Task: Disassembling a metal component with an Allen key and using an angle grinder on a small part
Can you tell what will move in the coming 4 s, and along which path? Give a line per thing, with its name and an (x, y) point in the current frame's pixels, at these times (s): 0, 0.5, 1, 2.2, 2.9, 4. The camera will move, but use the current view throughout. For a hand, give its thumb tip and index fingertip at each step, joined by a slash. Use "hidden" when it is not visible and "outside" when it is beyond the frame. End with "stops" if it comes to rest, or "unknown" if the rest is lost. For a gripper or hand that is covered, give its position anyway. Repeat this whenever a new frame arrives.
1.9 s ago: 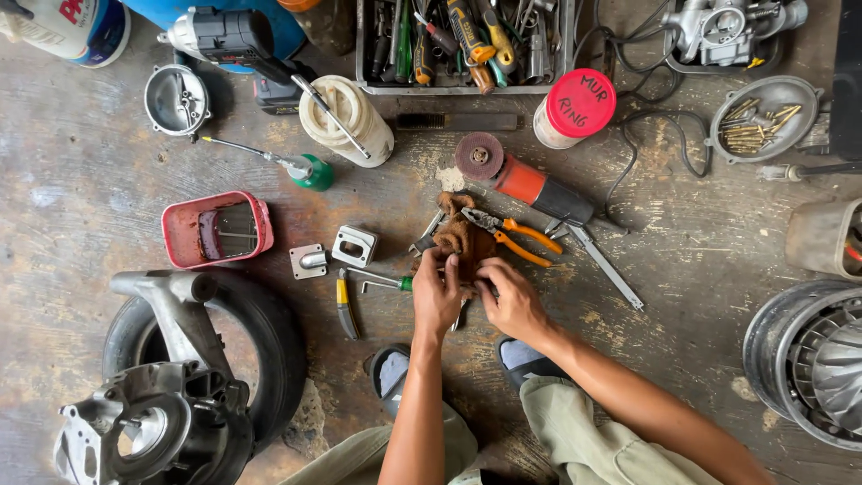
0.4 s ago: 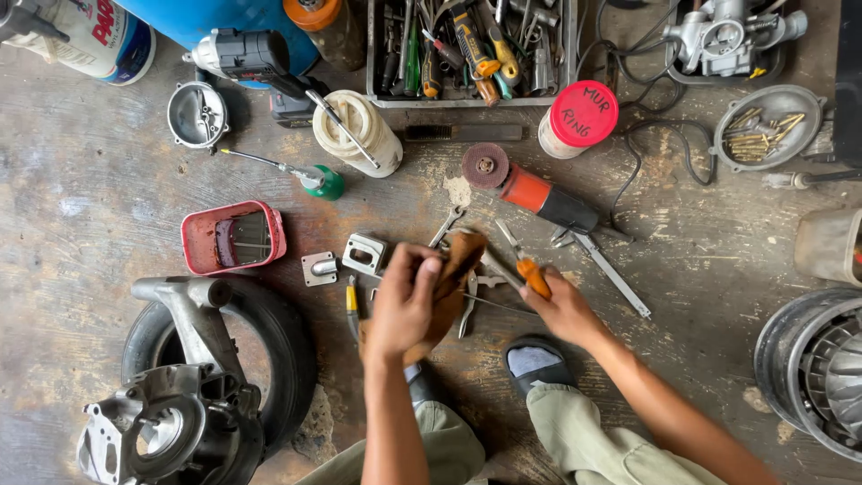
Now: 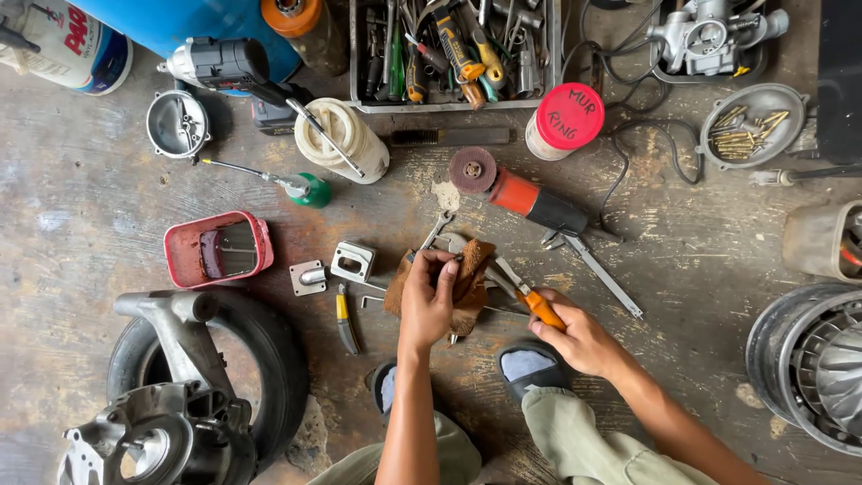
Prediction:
small metal part: (455, 257) (470, 258) (482, 264) (464, 253) (475, 257) (487, 258)
left hand: (452, 264)/(453, 260) (466, 264)/(465, 256) (480, 268)/(482, 258) (463, 264)/(464, 254) (474, 260)/(477, 251) (480, 259)/(489, 248)
right hand: (537, 330)/(534, 331) (556, 333)/(554, 343) (555, 330)/(558, 335) (550, 332)/(540, 333) (557, 330)/(546, 334) (556, 325)/(548, 329)

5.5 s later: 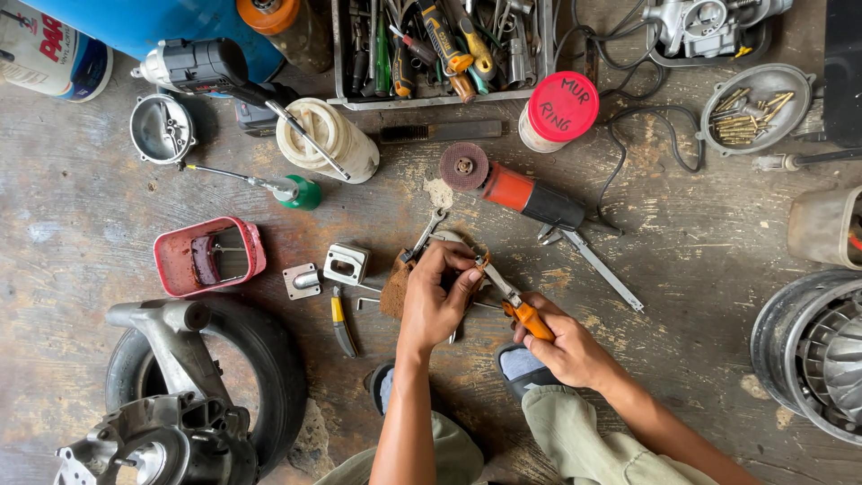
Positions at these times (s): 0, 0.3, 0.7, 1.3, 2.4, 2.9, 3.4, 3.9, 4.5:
orange-handled pliers: (519, 304) (520, 303) (516, 303) (535, 298) (521, 295) (525, 294) (518, 288) (495, 258) (451, 247)
brown rag: (415, 283) (416, 282) (413, 284) (441, 280) (427, 286) (427, 286) (441, 272) stops
small metal part: (480, 260) (480, 256) (477, 268) (458, 255) (466, 269) (467, 271) (486, 239) (468, 210) (429, 202)
left hand: (483, 272)/(474, 269) (481, 272)/(477, 244) (472, 265)/(482, 260) (461, 259)/(467, 249) (465, 273)/(474, 263) (458, 273)/(469, 263) (438, 255)/(412, 247) (523, 286)/(512, 264) (475, 259)/(469, 260)
right hand: (527, 343)/(519, 346) (526, 337)/(518, 336) (525, 338)/(518, 334) (546, 339)/(532, 321) (537, 322)/(539, 311) (544, 313)/(546, 308) (525, 330)/(520, 304) (509, 303)/(521, 278) (519, 206)/(525, 163)

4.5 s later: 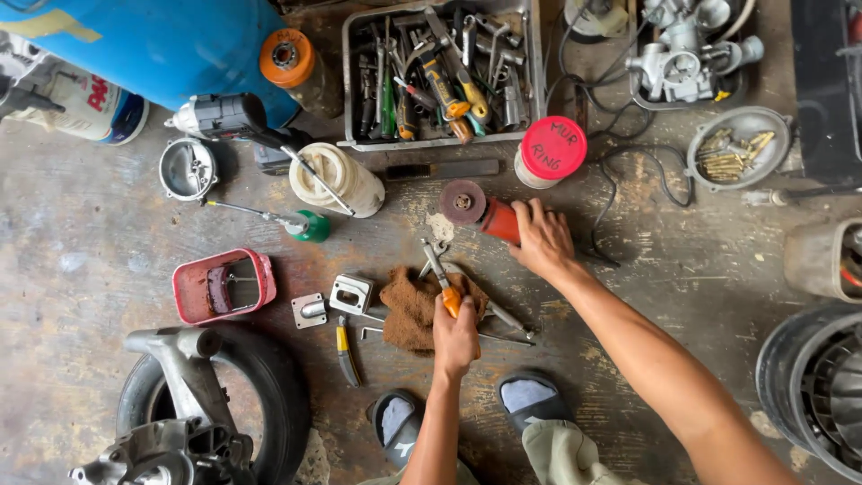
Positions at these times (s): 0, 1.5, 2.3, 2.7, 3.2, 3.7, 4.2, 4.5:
orange-handled pliers: (446, 286) (616, 342) (542, 279) (571, 247) (536, 236) (441, 257) (402, 259) (424, 258)
red and black angle grinder: (506, 222) (707, 287) (858, 235) outside (725, 225) (615, 257) (609, 263) (624, 269)
small metal part: (424, 242) hidden (533, 228) (578, 200) (544, 193) (413, 218) (357, 218) (418, 224)
steel vernier caliper: (592, 293) (592, 293) (592, 293) (592, 293) (549, 277) (525, 285) stops
left hand: (469, 297)/(464, 298) (674, 365)/(623, 311) (591, 299)/(563, 278) (591, 266)/(563, 262) (536, 260)/(525, 255) (470, 263)/(448, 268) (437, 265)/(424, 264) (454, 261)/(450, 255)
right hand: (514, 244)/(517, 204) (714, 271)/(670, 272) (749, 271)/(855, 208) (812, 235)/outside (702, 252)/(754, 205) (617, 274)/(625, 236) (616, 284)/(619, 241) (645, 291)/(656, 229)

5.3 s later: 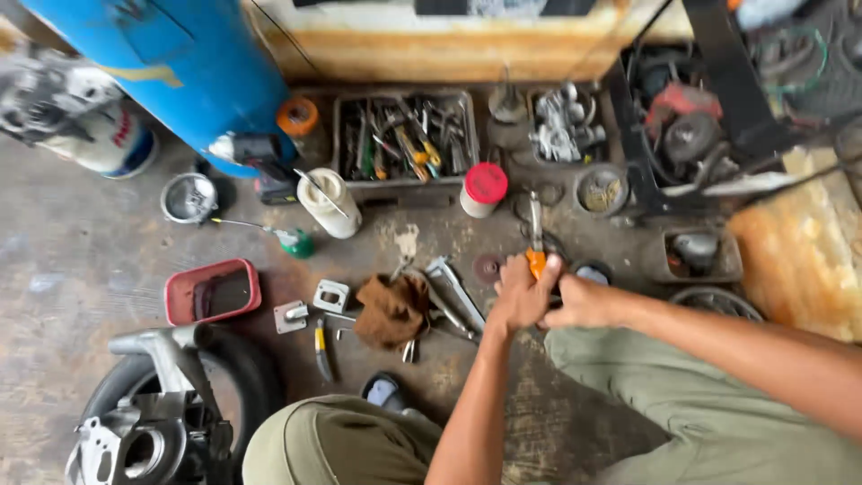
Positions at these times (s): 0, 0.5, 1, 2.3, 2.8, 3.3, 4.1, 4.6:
orange-handled pliers: (536, 249) (520, 281) (509, 305) (497, 316) (498, 314) (515, 303) (537, 243) (532, 229)
red and black angle grinder: (516, 268) (516, 268) (516, 268) (516, 268) (516, 268) (516, 268) (507, 261) (503, 243)
small metal part: (533, 197) (521, 237) (502, 267) (492, 280) (491, 277) (512, 265) (509, 223) (500, 211)
left hand: (563, 262)/(543, 274) (543, 285)/(535, 302) (520, 324)/(519, 323) (504, 328)/(507, 332) (506, 326)/(505, 332) (505, 306)/(515, 320) (530, 255)/(515, 271) (515, 243)/(507, 257)
right hand: (535, 331)/(537, 281) (504, 324)/(533, 289) (502, 337)/(519, 315) (495, 340)/(507, 323) (494, 338)/(504, 323) (500, 326)/(517, 312) (537, 264)/(553, 238) (529, 246)/(543, 220)

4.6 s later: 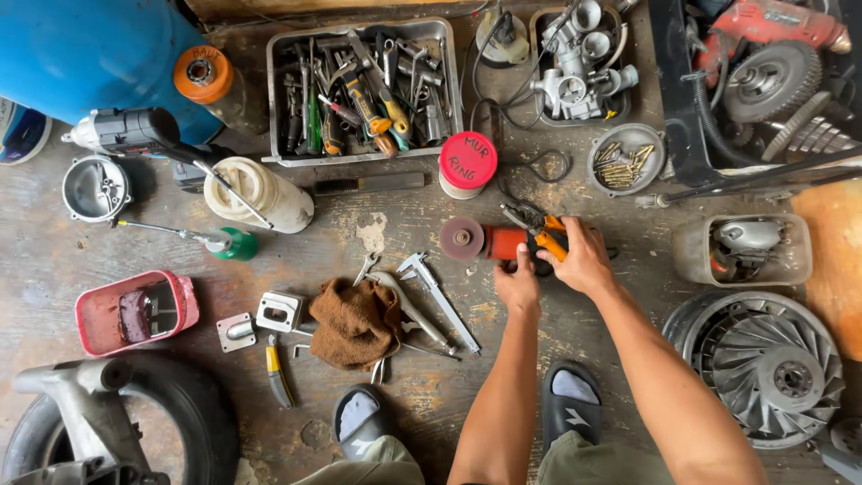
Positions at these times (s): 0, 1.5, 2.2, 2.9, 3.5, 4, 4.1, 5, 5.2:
orange-handled pliers: (543, 233) (485, 307) stops
small metal part: (504, 207) (471, 264) stops
left hand: (521, 245)/(512, 258) (479, 318)/(486, 325) (482, 319)/(492, 331) (478, 318)/(487, 326) (478, 320)/(483, 324) (479, 321)/(481, 326) (480, 322)/(481, 327) (485, 323)/(476, 332) (485, 323)/(475, 332)
right hand: (538, 256)/(558, 221) (475, 337)/(497, 313) (474, 339)/(492, 322) (477, 341)/(492, 323) (478, 342)/(490, 324) (481, 339)/(488, 325) (481, 339)/(486, 325) (482, 338)/(481, 332) (481, 339)/(480, 333)

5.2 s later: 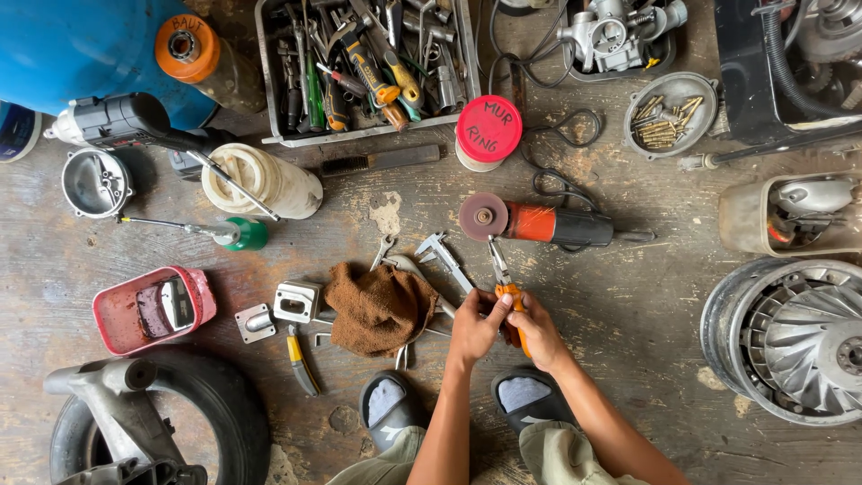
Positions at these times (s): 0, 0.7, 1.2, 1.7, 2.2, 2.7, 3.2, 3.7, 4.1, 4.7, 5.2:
orange-handled pliers: (505, 282) (507, 280) (511, 278) (514, 277) (512, 280) (513, 282) (507, 285) (459, 307) (446, 310) (489, 286) (495, 283)
small metal part: (490, 238) (490, 237) (490, 235) (489, 236) (491, 237) (491, 237) (491, 243) (437, 267) (423, 274) (471, 246) (479, 243)
left hand: (510, 298)/(499, 306) (502, 294)/(508, 302) (504, 291)/(515, 306) (502, 291)/(515, 306) (504, 293)/(516, 301) (506, 293)/(510, 292) (516, 302)/(506, 292) (486, 318)/(476, 314) (472, 325)/(465, 319) (519, 301)/(509, 298) (522, 299)/(511, 302)
right hand: (506, 314)/(504, 307) (499, 315)/(514, 298) (504, 312)/(528, 293) (511, 311)/(537, 286) (506, 313)/(531, 292) (505, 315)/(524, 296) (512, 321)/(514, 306) (476, 341)/(474, 320) (464, 346)/(465, 320) (491, 333)/(491, 321) (494, 328)/(493, 317)

